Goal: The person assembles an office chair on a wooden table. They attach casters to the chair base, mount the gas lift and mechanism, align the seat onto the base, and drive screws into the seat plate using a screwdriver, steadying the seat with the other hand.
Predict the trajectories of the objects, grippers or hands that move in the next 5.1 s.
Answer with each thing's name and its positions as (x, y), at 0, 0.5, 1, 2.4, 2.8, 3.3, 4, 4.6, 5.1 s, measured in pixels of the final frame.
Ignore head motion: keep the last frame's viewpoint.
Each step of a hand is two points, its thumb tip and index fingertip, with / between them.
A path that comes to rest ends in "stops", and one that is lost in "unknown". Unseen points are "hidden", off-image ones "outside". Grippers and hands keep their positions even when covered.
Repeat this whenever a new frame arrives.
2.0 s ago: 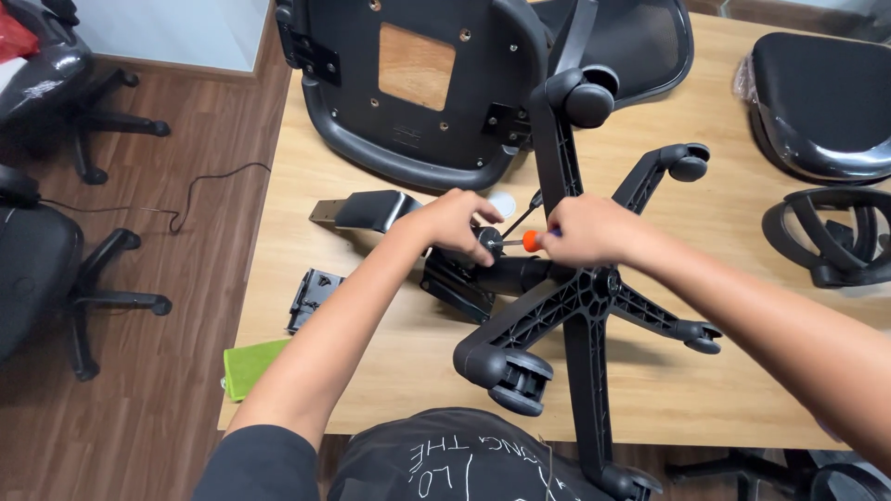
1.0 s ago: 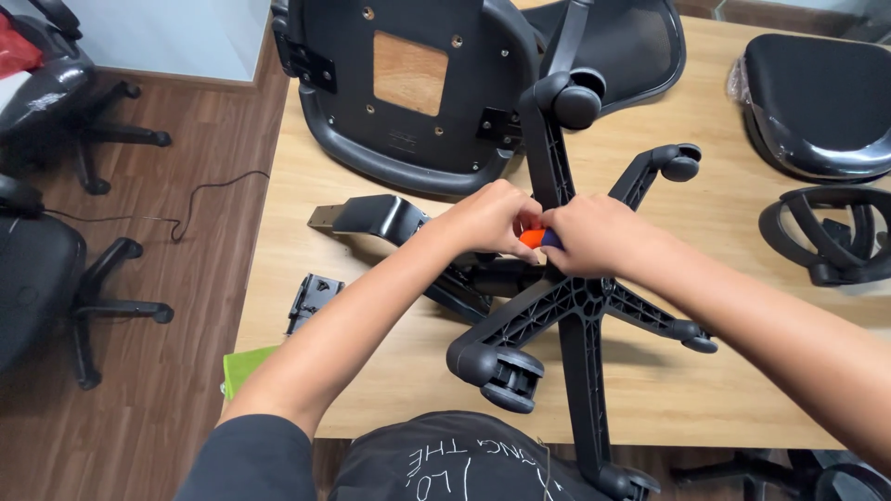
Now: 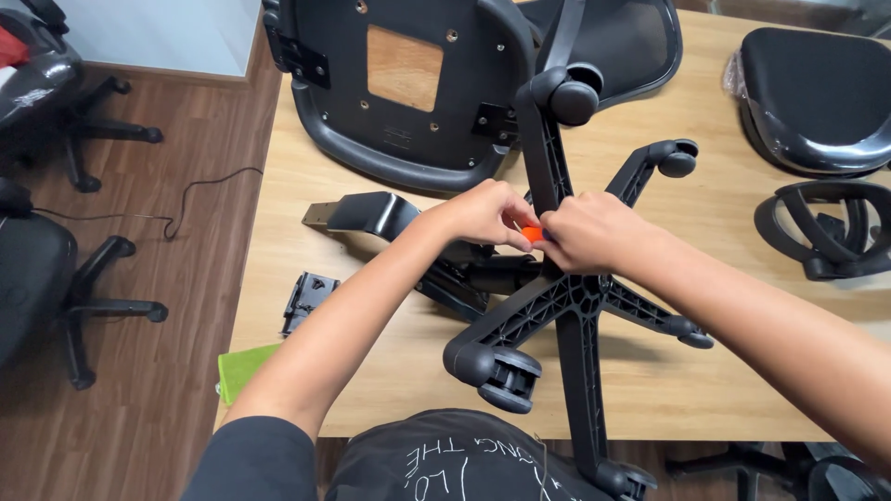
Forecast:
orange and blue screwdriver: (532, 234) (529, 237) (532, 239) (523, 234) (525, 235) (519, 228) (523, 232) (519, 231) (430, 263)
wheeled chair base with gas lift and mechanism: (565, 291) (565, 291) (565, 291) (558, 290) (565, 291) (562, 293) (560, 297) (561, 308) (529, 303)
left hand: (526, 253)/(541, 231) (525, 259)/(528, 239) (524, 255)/(533, 237) (495, 252)/(519, 219) (465, 269)/(485, 231) (463, 268)/(483, 229) (464, 271)/(480, 231) (482, 254)/(482, 229) (421, 280)/(420, 255)
right hand: (544, 248)/(567, 238) (531, 246)/(560, 245) (551, 252)/(560, 243) (532, 245)/(554, 242) (532, 242)/(556, 242) (541, 230)/(546, 219) (537, 249)/(547, 232) (519, 250)/(526, 239) (442, 298)/(436, 272)

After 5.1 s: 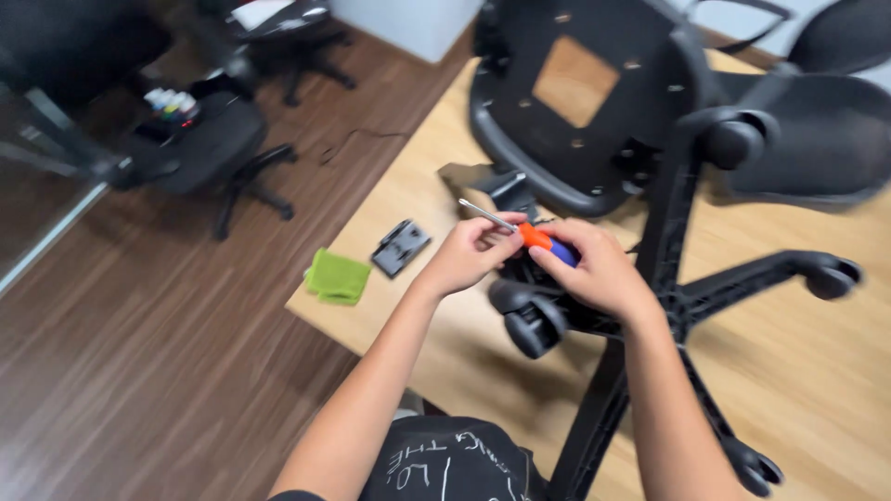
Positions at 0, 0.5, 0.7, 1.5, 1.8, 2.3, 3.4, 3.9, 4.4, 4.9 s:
orange and blue screwdriver: (530, 235) (391, 209) (375, 181) (397, 187) (402, 195) (393, 176) (407, 212) stops
wheeled chair base with gas lift and mechanism: (613, 323) (613, 323) (613, 323) (632, 268) (620, 281) (596, 286) (628, 330) (638, 365) stops
left hand: (519, 240)/(525, 223) (397, 202)/(418, 208) (390, 179)/(409, 183) (406, 201)/(404, 190) (409, 210)/(404, 200) (409, 176)/(407, 174) (479, 191)/(489, 198) (512, 189)/(519, 200) (523, 203)/(525, 216) (524, 206)/(529, 216)
right hand: (534, 255)/(537, 235) (415, 236)/(412, 216) (398, 218)/(406, 198) (451, 174)/(463, 172) (478, 174)/(489, 174) (498, 169)/(511, 152) (550, 255)/(561, 252) (573, 278)/(581, 273) (568, 201)/(562, 198) (564, 200)/(552, 209)

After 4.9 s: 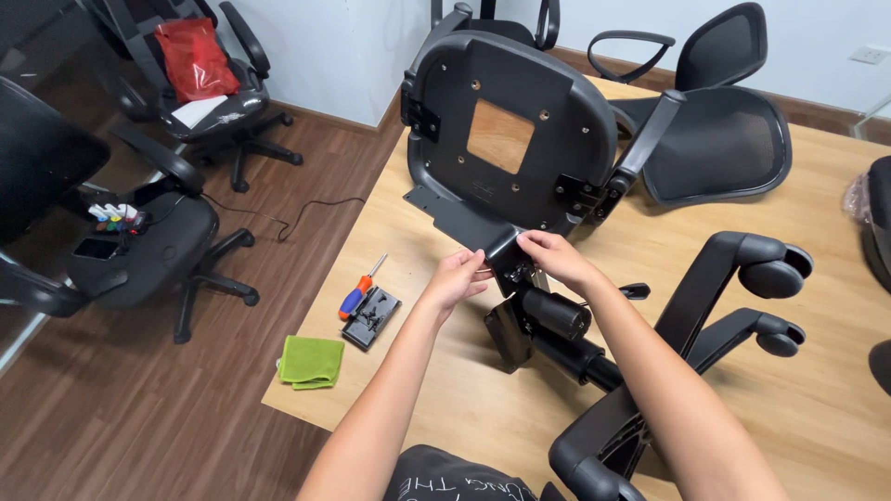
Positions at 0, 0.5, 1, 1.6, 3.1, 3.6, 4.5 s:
wheeled chair base with gas lift and mechanism: (626, 385) (624, 378) (624, 374) (627, 376) (626, 340) (630, 346) (617, 382)
left hand: (482, 252)/(489, 260) (488, 255)/(493, 263) (493, 259)/(496, 262) (494, 259)/(496, 262) (483, 260)/(491, 254) (498, 253)/(501, 253) (528, 238)/(528, 219)
right hand: (520, 238)/(511, 249) (514, 230)/(504, 244) (516, 231)/(507, 243) (517, 232)/(507, 242) (513, 241)/(512, 235) (519, 233)/(510, 230) (548, 215)/(542, 219)

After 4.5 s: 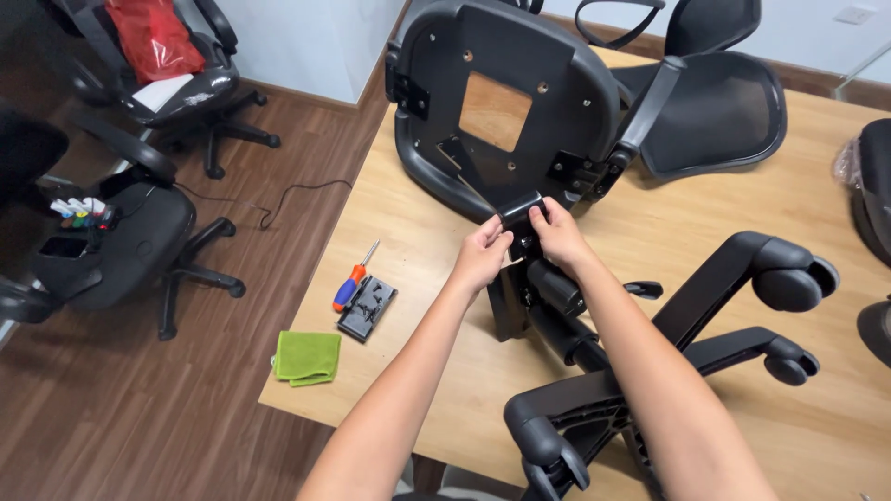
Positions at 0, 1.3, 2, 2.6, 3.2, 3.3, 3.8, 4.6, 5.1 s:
wheeled chair base with gas lift and mechanism: (606, 379) (591, 411) (561, 341) (547, 330) (547, 340) (547, 332) (551, 325) (533, 330) (534, 327)
black chair seat with armrests: (493, 116) (493, 116) (493, 116) (493, 116) (493, 116) (505, 122) (504, 131) (510, 165) (510, 168)
left hand: (510, 233)/(509, 212) (537, 175)/(534, 167) (577, 110)/(575, 107) (597, 111)/(600, 99) (496, 67)/(484, 26) (499, 65)/(484, 19) (492, 91)/(476, 35) (541, 128)/(502, 106) (537, 137)/(502, 101)
right hand: (530, 206)/(523, 210) (576, 155)/(562, 154) (640, 75)/(609, 93) (673, 78)/(637, 85) (663, 101)/(631, 101) (663, 100)/(631, 103) (669, 103)/(636, 103) (623, 101)/(598, 119) (585, 116)/(579, 142)

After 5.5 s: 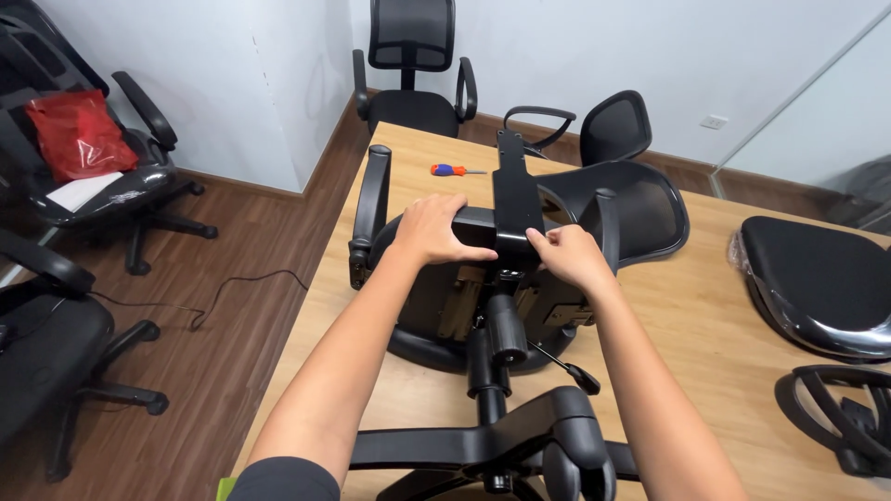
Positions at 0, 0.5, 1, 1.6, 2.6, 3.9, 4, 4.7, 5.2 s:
wheeled chair base with gas lift and mechanism: (493, 424) (495, 426) (488, 426) (484, 436) (487, 430) (489, 425) (491, 424) (513, 478) outside
black chair seat with armrests: (466, 285) (470, 286) (468, 288) (466, 302) (464, 293) (468, 290) (468, 289) (483, 292) (483, 292)
left hand: (493, 257)/(458, 212) (489, 255)/(461, 203) (431, 263)/(411, 218) (412, 277)/(403, 236) (422, 291)/(411, 245) (427, 329)/(427, 312) (420, 332)/(419, 314) (427, 360)/(422, 358) (475, 369)/(482, 341)
right hand: (529, 233)/(541, 258) (517, 254)/(542, 199) (511, 252)/(537, 213) (507, 260)/(539, 231) (514, 259)/(538, 216) (487, 237)/(555, 205) (491, 241)/(554, 205) (551, 281)/(608, 250) (643, 327)/(668, 307)

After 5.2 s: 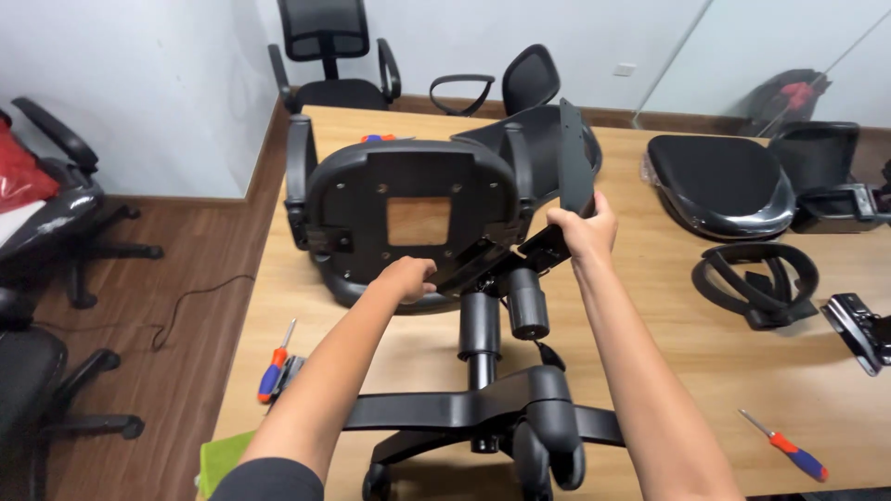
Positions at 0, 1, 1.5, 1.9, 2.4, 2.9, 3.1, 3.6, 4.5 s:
wheeled chair base with gas lift and mechanism: (483, 397) (520, 399) (512, 409) (533, 407) (548, 400) (553, 399) (556, 393) (550, 393) (540, 392)
left hand: (430, 298)/(432, 274) (527, 245)/(530, 239) (590, 259)/(587, 256) (613, 261)/(606, 259) (609, 261)/(609, 262) (632, 259)/(625, 253) (586, 265)/(579, 257) (576, 257)/(569, 252) (538, 241)/(535, 239)
right hand: (553, 211)/(572, 193) (611, 288)/(602, 290) (570, 318)/(563, 321) (589, 299)/(579, 293) (593, 289)/(582, 274) (605, 285)/(593, 287) (614, 283)/(600, 286) (602, 281)/(588, 286) (581, 277)/(573, 279)

